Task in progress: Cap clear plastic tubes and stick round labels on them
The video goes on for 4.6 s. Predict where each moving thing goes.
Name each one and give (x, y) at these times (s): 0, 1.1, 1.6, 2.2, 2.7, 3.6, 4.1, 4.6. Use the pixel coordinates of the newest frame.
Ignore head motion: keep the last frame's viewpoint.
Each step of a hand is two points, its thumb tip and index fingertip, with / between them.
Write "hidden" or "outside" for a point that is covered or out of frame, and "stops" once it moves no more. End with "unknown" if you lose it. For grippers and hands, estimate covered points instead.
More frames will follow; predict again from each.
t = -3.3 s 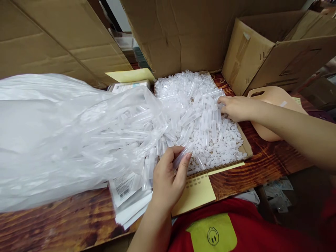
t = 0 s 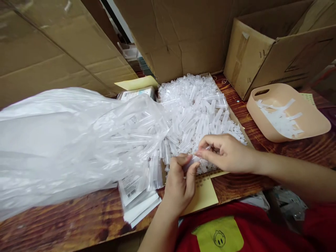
small handful of clear tubes: (190, 162) (183, 158) (182, 158) (183, 158) (189, 156) (188, 161) (189, 161) (182, 162)
left hand: (193, 164)/(190, 159) (184, 158)/(187, 153) (186, 156)/(184, 154) (184, 159)/(179, 155) (187, 152)/(182, 147) (180, 156)/(184, 160) (186, 160)/(185, 164) (174, 145)/(191, 140)
right hand: (196, 152)/(201, 156) (219, 137)/(216, 143) (199, 164)/(200, 165) (195, 164)/(190, 158) (200, 163)/(195, 162) (203, 174)/(194, 171) (196, 168)/(194, 166) (233, 116)/(227, 118)

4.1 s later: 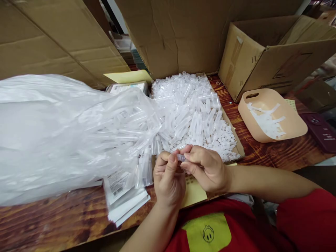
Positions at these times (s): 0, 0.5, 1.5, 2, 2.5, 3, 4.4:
small handful of clear tubes: (180, 157) (172, 159) (176, 157) (188, 159) (192, 156) (183, 151) hidden
clear plastic tube: hidden hidden (208, 121) (198, 152) (199, 150) hidden hidden
left hand: (177, 157)/(176, 160) (165, 142)/(183, 138) (186, 153)/(179, 159) (191, 161)/(189, 163) (193, 161)/(190, 161) (185, 157)/(185, 151) (183, 152)/(183, 151)
right hand: (186, 165)/(184, 162) (224, 117)/(219, 118) (206, 127)/(208, 116) (194, 155)/(205, 157) (196, 157)/(198, 154) (179, 138)/(198, 143) (205, 136)/(205, 141)

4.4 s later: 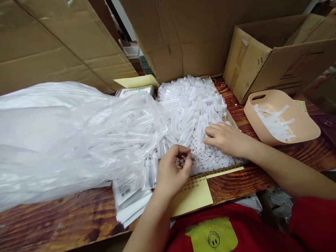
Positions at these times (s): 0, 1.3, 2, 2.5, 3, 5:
left hand: (190, 154)/(189, 153) (194, 154)/(194, 155) (207, 168)/(210, 168) (199, 165)/(200, 161) (157, 169)/(147, 152) unknown
right hand: (211, 138)/(210, 143) (223, 126)/(227, 125) (217, 128)/(219, 130) (211, 159)/(215, 162) (203, 159)/(209, 165) (156, 110)/(156, 109)

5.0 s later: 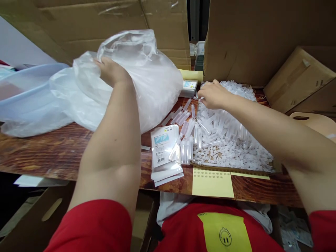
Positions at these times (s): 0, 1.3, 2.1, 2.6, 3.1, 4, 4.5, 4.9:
right hand: (202, 101)/(199, 101) (231, 94)/(228, 89) (234, 203)/(220, 198) (226, 204)/(222, 200) (210, 192)/(205, 195) (213, 199)/(208, 192) (213, 193)/(209, 193) (213, 193)/(207, 191)

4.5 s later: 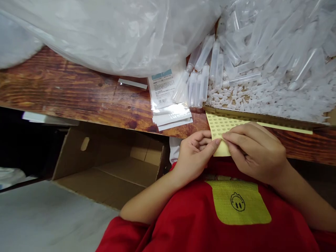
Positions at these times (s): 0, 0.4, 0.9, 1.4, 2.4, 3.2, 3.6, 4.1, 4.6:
yellow sheet of round labels: (227, 132) (226, 128) (225, 127) (226, 127) (226, 127) (231, 133) (231, 133) (236, 135) (236, 135)
left hand: (226, 141)/(221, 138) (226, 138)/(222, 138) (222, 138)/(223, 139) (224, 138)/(225, 139) (231, 141)/(224, 149) (207, 124)/(201, 127) (161, 92)/(182, 72) (186, 93)/(199, 106) (199, 93)/(204, 104)
right hand: (229, 141)/(223, 141) (229, 141)/(221, 139) (223, 142)/(223, 147) (223, 138)/(224, 146) (224, 140)/(228, 151) (235, 140)/(231, 142) (239, 145)/(233, 148) (239, 142)/(231, 144) (238, 141)/(231, 143)

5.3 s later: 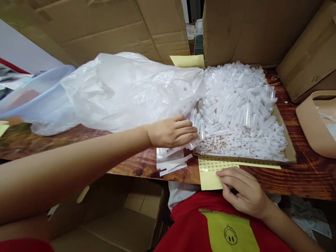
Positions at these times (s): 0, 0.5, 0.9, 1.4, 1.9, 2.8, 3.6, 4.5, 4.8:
bunch of capped clear tubes: (189, 137) (203, 156) (213, 162) (213, 161) (213, 160) (215, 162) (199, 161) (189, 193) (189, 196)
capped clear plastic tube: hidden (225, 149) (238, 155) (239, 154) (236, 153) (239, 158) (269, 154) (259, 156) (259, 156)
left hand: (192, 141)/(199, 143) (222, 158)/(224, 146) (231, 166)/(237, 153) (229, 164)/(237, 149) (228, 165)/(235, 150) (229, 168)/(233, 155) (219, 163)/(219, 153) (207, 192)/(198, 192) (208, 194)/(198, 192)
right hand: (226, 182)/(219, 184) (256, 164)/(261, 165) (250, 166)/(244, 159) (252, 163)/(244, 157) (249, 164)/(238, 157) (236, 163)/(231, 155) (265, 160)/(268, 160) (233, 190)/(225, 188) (219, 194)/(217, 186)

